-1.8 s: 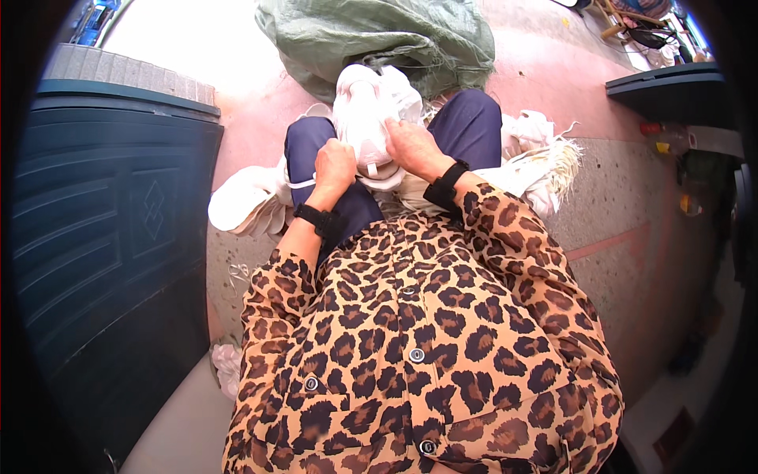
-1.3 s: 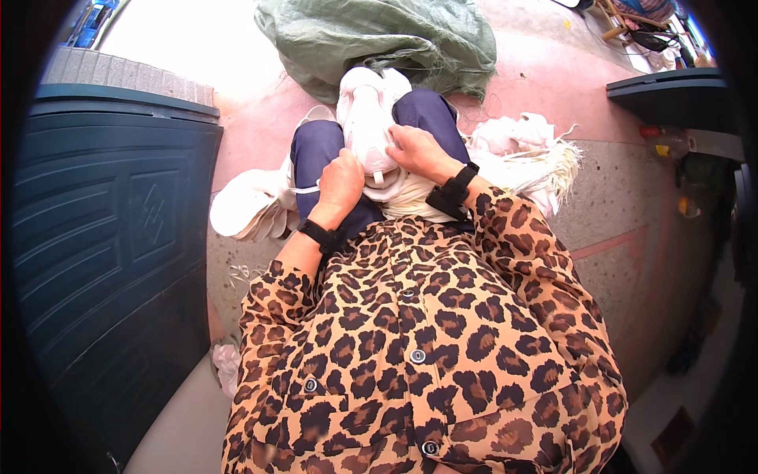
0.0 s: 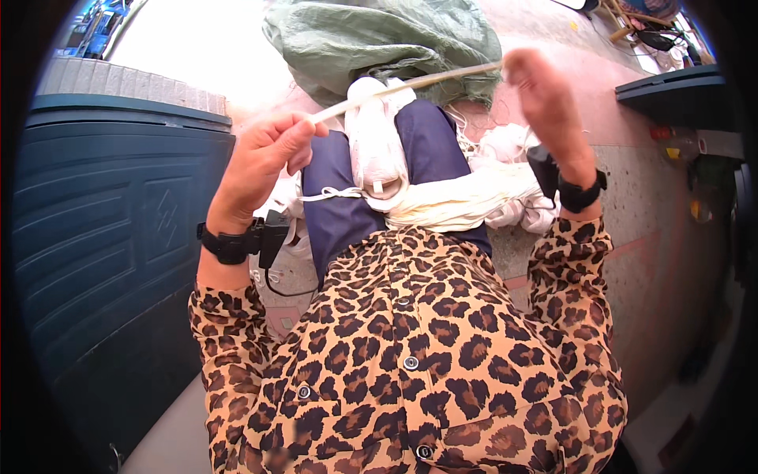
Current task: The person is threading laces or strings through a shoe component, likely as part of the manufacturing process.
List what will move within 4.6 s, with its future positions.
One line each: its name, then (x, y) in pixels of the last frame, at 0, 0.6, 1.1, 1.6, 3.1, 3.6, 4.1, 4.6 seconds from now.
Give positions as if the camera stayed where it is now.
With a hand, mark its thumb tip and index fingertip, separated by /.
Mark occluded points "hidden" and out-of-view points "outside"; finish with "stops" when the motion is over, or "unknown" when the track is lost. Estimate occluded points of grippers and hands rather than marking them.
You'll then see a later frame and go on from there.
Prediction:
flat cream shoelace: (405, 84) (372, 130) (379, 128) (379, 127) (371, 123) (370, 125) (368, 122) (376, 128)
left hand: (303, 129)/(318, 140) (363, 137)/(362, 136) (376, 130)/(367, 124) (375, 126)/(366, 123) (369, 127)/(366, 123) (121, 200)/(125, 192) (140, 165)/(146, 158) (361, 136)/(362, 131)
right hand: (516, 79)/(514, 76) (386, 130)/(386, 140) (389, 124)/(391, 126) (388, 126)/(392, 126) (379, 122)/(374, 117) (539, 105)/(529, 95) (648, 90)/(638, 74) (399, 136)/(399, 137)

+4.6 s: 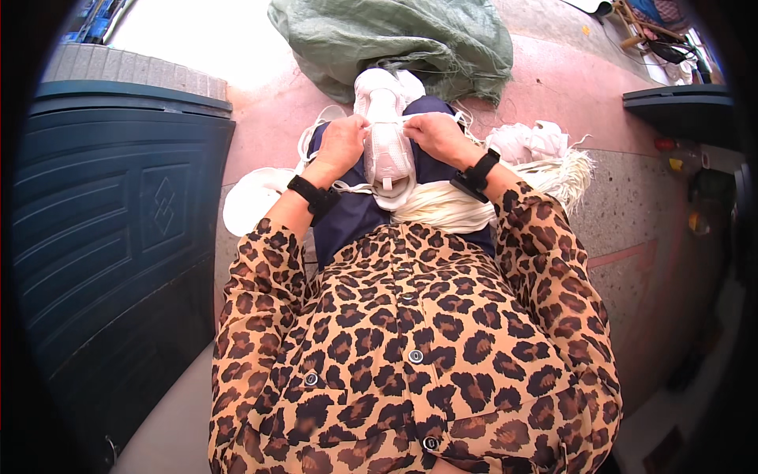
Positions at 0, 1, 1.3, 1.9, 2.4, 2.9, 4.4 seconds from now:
left hand: (369, 130)/(369, 125) (370, 132)/(359, 133) (365, 140)/(359, 136) (363, 141)/(365, 135) (369, 137)/(369, 131) (408, 132)/(396, 133) (371, 135)/(373, 131)
right hand: (407, 132)/(407, 132) (402, 132)/(408, 126) (408, 133)/(408, 129) (409, 135)/(403, 130) (409, 136)/(407, 134) (407, 127)/(406, 122) (378, 140)/(381, 139)

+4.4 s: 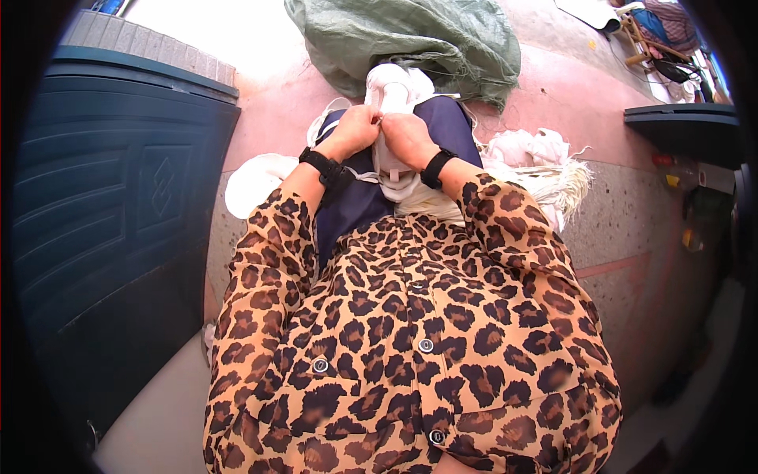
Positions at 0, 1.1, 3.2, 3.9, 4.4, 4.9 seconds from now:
flat cream shoelace: (383, 117) (402, 119) (424, 85) (426, 92) (428, 98) (432, 96)
left hand: (381, 126)/(383, 122) (401, 125)/(402, 122) (414, 100)/(415, 88) (379, 114)/(375, 117) (406, 79)/(406, 78) (406, 113)/(406, 110)
right hand: (387, 131)/(390, 131) (407, 114)/(394, 113) unknown

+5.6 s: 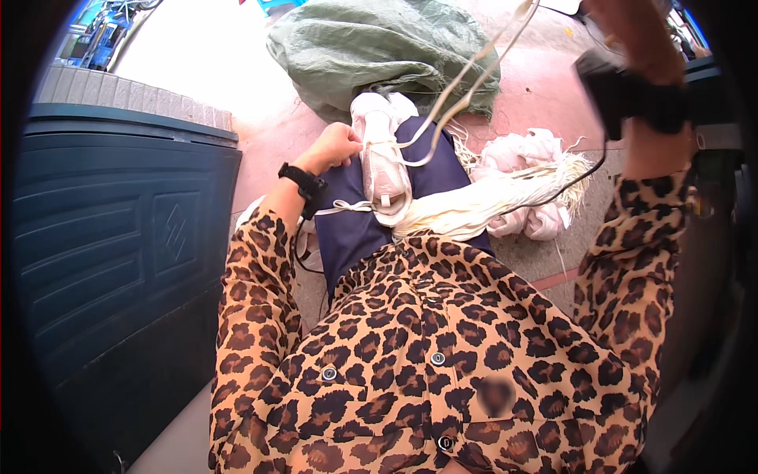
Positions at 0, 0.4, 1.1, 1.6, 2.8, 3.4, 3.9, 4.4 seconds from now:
flat cream shoelace: (395, 135) (384, 144) (392, 139) hidden (379, 147) stops
left hand: (359, 144)/(358, 149) (371, 142)/(369, 144) (358, 144)/(358, 141) (353, 173)/(359, 171) (326, 156)/(334, 160) (359, 161)/(356, 160) (366, 157)/(362, 160) (367, 167)/(361, 165)

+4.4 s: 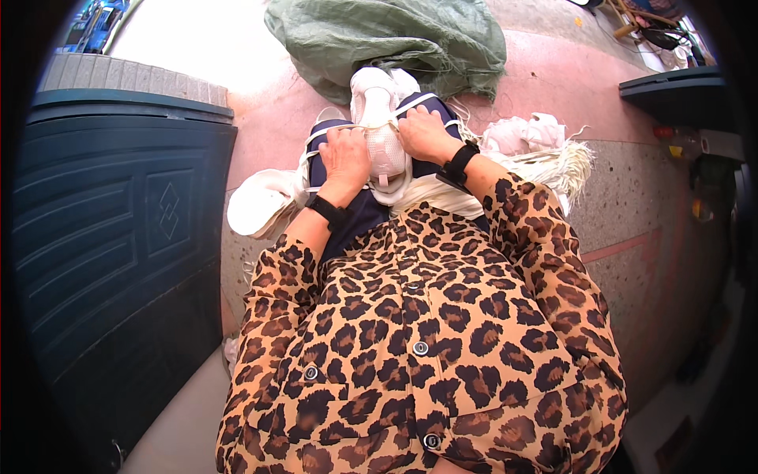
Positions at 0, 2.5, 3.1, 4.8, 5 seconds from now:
flat cream shoelace: (379, 124) (381, 127) (368, 131) (397, 84) (378, 122)
left hand: (364, 142)/(358, 141) (360, 127)/(362, 120) (355, 135)/(352, 137) (364, 110)/(371, 111) (194, 92)/(195, 115)
right hand: (406, 136)/(408, 134) (417, 153)/(423, 154) (381, 137)/(379, 138) unknown

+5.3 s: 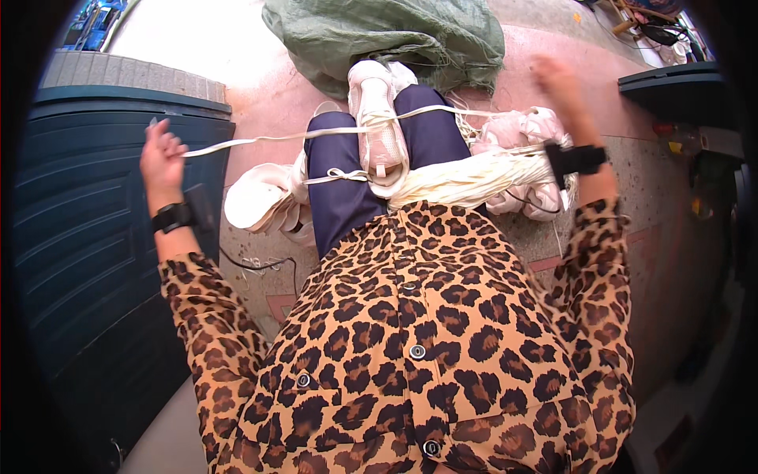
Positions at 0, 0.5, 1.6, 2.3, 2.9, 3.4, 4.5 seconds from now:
flat cream shoelace: (377, 123) (379, 125) (377, 127) (404, 118) (409, 125) (372, 127) (381, 126)
left hand: (155, 123)/(166, 119) (362, 143)/(362, 142) (361, 145)/(355, 145) (406, 117)/(407, 100) (393, 112)/(393, 98) (355, 125)/(351, 108) (368, 116)/(369, 117)
right hand: (538, 68)/(529, 66) (411, 130)/(409, 129) (408, 137)/(411, 131) (397, 142)/(396, 137) unknown

